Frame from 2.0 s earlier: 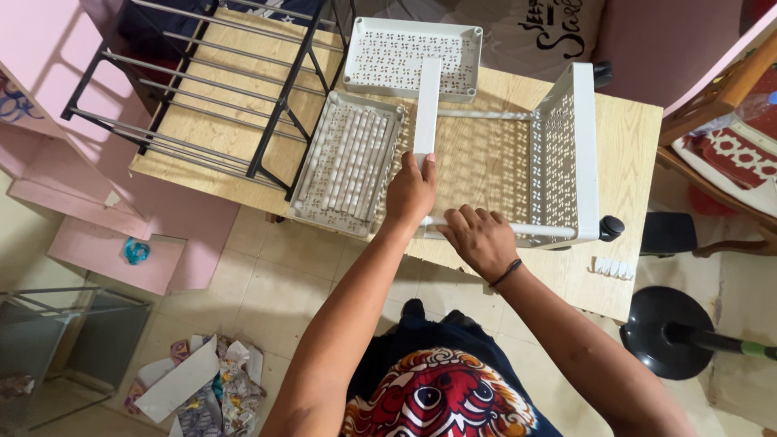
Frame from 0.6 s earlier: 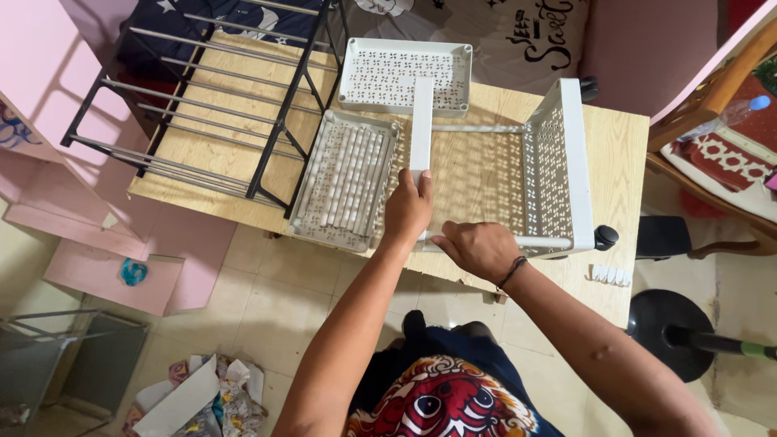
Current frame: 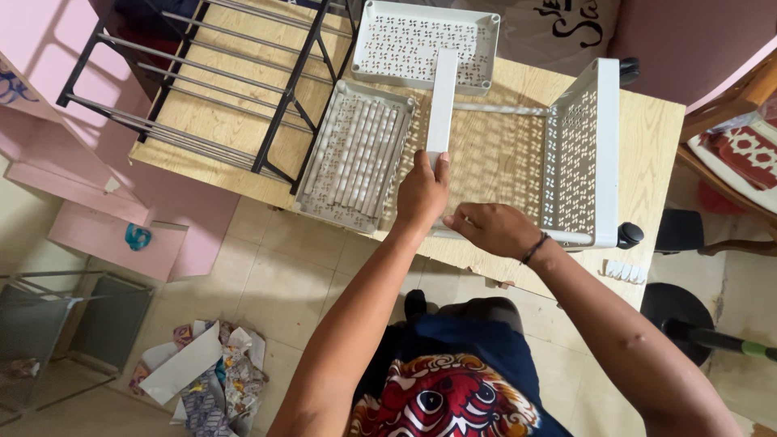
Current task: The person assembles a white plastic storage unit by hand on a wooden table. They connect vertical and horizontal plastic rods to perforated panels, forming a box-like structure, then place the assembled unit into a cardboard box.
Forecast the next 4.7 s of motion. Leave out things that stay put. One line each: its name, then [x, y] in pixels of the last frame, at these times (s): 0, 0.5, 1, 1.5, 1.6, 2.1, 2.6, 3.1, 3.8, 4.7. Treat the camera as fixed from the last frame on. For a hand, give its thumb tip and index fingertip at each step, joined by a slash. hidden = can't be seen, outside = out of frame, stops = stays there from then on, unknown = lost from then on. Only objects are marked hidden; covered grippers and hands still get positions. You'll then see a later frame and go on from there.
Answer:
white plastic rod: [512, 232] [513, 231] [514, 234] [515, 231] [515, 231] [514, 231] [516, 235] [513, 235] [530, 234] [526, 246]
left hand: [444, 156]/[430, 161] [443, 158]/[429, 161] [443, 157]/[427, 160] [442, 157]/[428, 160] [442, 156]/[428, 159] [442, 157]/[428, 160] [443, 156]/[429, 160] [442, 155]/[431, 160] [528, 251]/[521, 221] [537, 243]/[513, 259]
right hand: [449, 222]/[467, 231] [445, 235]/[457, 221] [442, 225]/[457, 236] [445, 230]/[455, 220] [451, 232]/[455, 218] [450, 231]/[466, 228] [450, 229]/[470, 241] [453, 240]/[454, 236] [563, 249]/[612, 183] [594, 239]/[615, 180]

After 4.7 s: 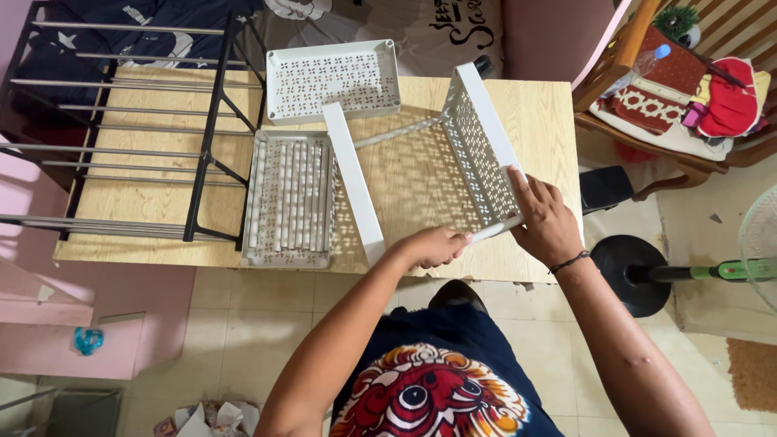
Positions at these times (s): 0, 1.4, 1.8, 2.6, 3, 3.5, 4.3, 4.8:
white plastic rod: [461, 240] [460, 244] [462, 245] [469, 271] [383, 286] [238, 236] [262, 212] [255, 214]
left hand: [470, 236]/[454, 255] [478, 243]/[469, 243] [481, 238]/[467, 256] [449, 294]/[457, 270] [381, 307]/[380, 282] [237, 272]/[231, 261] [248, 237]/[244, 231] [243, 244]/[241, 232]
right hand: [513, 220]/[512, 165] [518, 221]/[517, 164] [519, 220]/[516, 164] [497, 241]/[513, 166] [416, 279]/[388, 257] [254, 195]/[243, 196] [275, 179]/[272, 186] [267, 190]/[264, 188]

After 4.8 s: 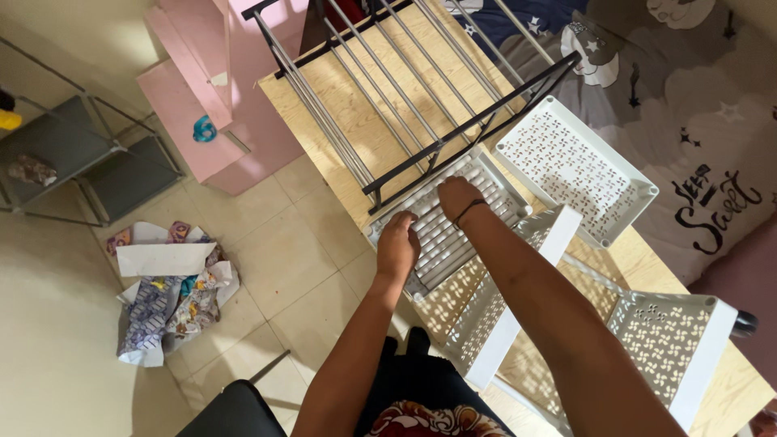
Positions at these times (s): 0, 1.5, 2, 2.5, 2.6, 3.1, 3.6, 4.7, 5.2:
white plastic cart frame with perforated trays and wheels: [595, 330] [577, 347] [608, 392] [646, 345] [652, 332] [651, 308] [657, 314] stops
white plastic rod: [528, 403] [513, 400] outside [605, 407] [624, 393] [675, 366] [669, 368] [677, 361] [685, 379]
left hand: [407, 229]/[415, 218] [461, 373]/[462, 367] [500, 403]/[492, 391] [560, 313]/[546, 319] [586, 298]/[565, 291] [618, 246]/[594, 246] [613, 249]/[588, 256] [619, 226]/[593, 232] [627, 227]/[601, 229]
right hand: [449, 200]/[448, 195] [517, 410]/[526, 402] outside [612, 432]/[630, 430] [636, 418]/[650, 413] [608, 336]/[642, 337] [620, 329]/[624, 352] [596, 302]/[598, 317] [606, 316]/[622, 313]

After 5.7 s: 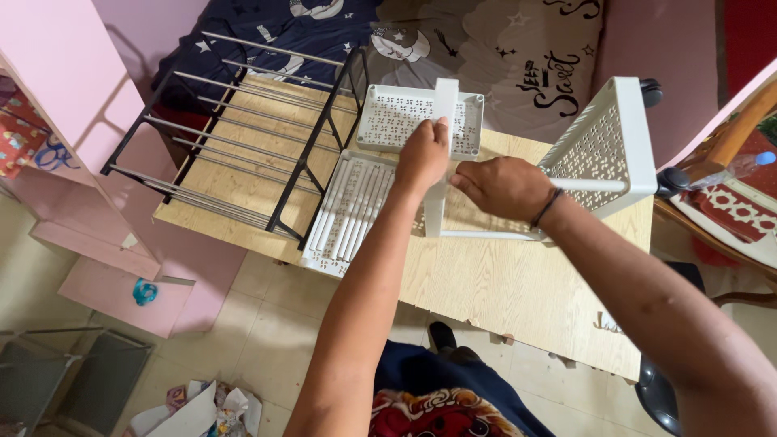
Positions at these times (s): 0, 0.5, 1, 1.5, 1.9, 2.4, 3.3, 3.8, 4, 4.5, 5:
white plastic cart frame with perforated trays and wheels: [540, 164] [536, 163] [533, 165] [515, 157] [515, 162] [508, 162] stops
white plastic rod: [537, 183] [530, 193] [538, 193] [530, 192] [534, 209] [529, 204] [527, 203] [532, 206] [525, 202] [532, 201] [522, 200]
left hand: [442, 118]/[438, 135] [445, 116]/[438, 129] [473, 150]/[460, 135] [526, 195]/[515, 187] [534, 209]/[512, 227] [549, 204]/[530, 201] [548, 202]/[531, 198] [550, 196]/[528, 216] [545, 205]/[532, 197] [544, 203]/[526, 208] [540, 200]/[528, 199]
right hand: [454, 182]/[472, 188] [457, 208]/[455, 203] [492, 225]/[499, 170] [604, 179]/[618, 125] [604, 189]/[603, 137] [611, 187]/[611, 132] [608, 180]/[610, 131] [610, 186]/[608, 133] [609, 184]/[610, 133] stops

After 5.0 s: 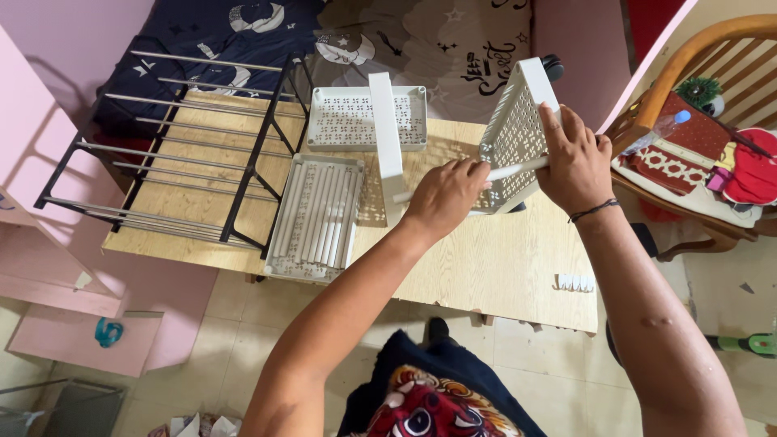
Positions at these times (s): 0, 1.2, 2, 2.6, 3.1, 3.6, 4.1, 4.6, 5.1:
white plastic rod: [471, 180] [459, 212] [418, 257] [326, 253] [308, 215] [310, 215] hidden hidden hidden
left hand: [487, 178]/[477, 179] [447, 241]/[444, 218] [414, 292]/[409, 260] [328, 280]/[317, 268] [292, 220]/[290, 211] [301, 223]/[300, 210] [306, 228]/[302, 211] [392, 223]/[381, 202] [401, 235]/[395, 235]
right hand: [548, 156]/[546, 104] [553, 159]/[548, 125] [529, 232]/[524, 200] [369, 287]/[331, 272] [320, 243]/[296, 219] [312, 237]/[306, 215] [352, 260]/[336, 245] [501, 242]/[531, 219] [505, 216]/[516, 202]

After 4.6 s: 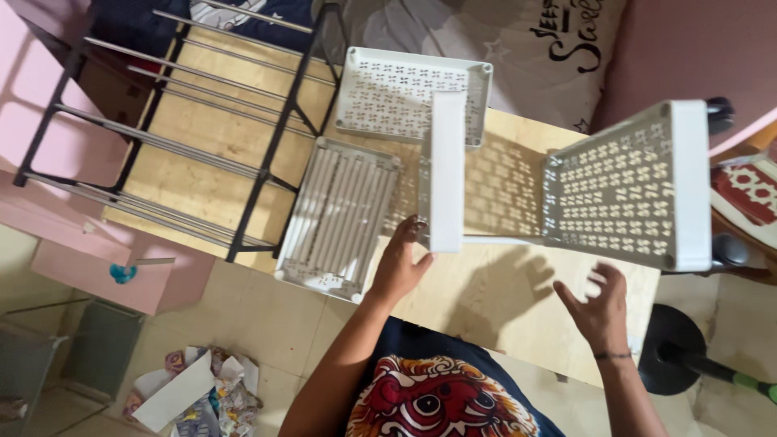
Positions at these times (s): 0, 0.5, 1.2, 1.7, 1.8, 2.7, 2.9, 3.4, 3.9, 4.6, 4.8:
white plastic cart frame with perforated trays and wheels: [552, 188] [540, 186] [547, 221] [547, 230] [543, 227] [538, 223] [522, 216] [517, 220] [519, 223] [516, 228] [517, 218]
left hand: [434, 251]/[425, 225] [441, 259]/[433, 254] [443, 271]/[421, 256] [442, 241]/[412, 218] [438, 236]/[407, 210] [430, 227]/[408, 201] [430, 223]/[407, 199] [433, 227]/[414, 203] [439, 227]/[412, 197] [500, 309]/[491, 278] [502, 299]/[485, 282]
right hand: [555, 287]/[598, 268] [568, 260]/[585, 244] [586, 305]/[620, 313] [592, 286]/[623, 297] [589, 277]/[621, 287] [574, 283]/[598, 257] [481, 322]/[489, 283] [455, 300]/[477, 292] [460, 297]/[480, 294] [519, 308]/[538, 290] [517, 295]/[537, 292]

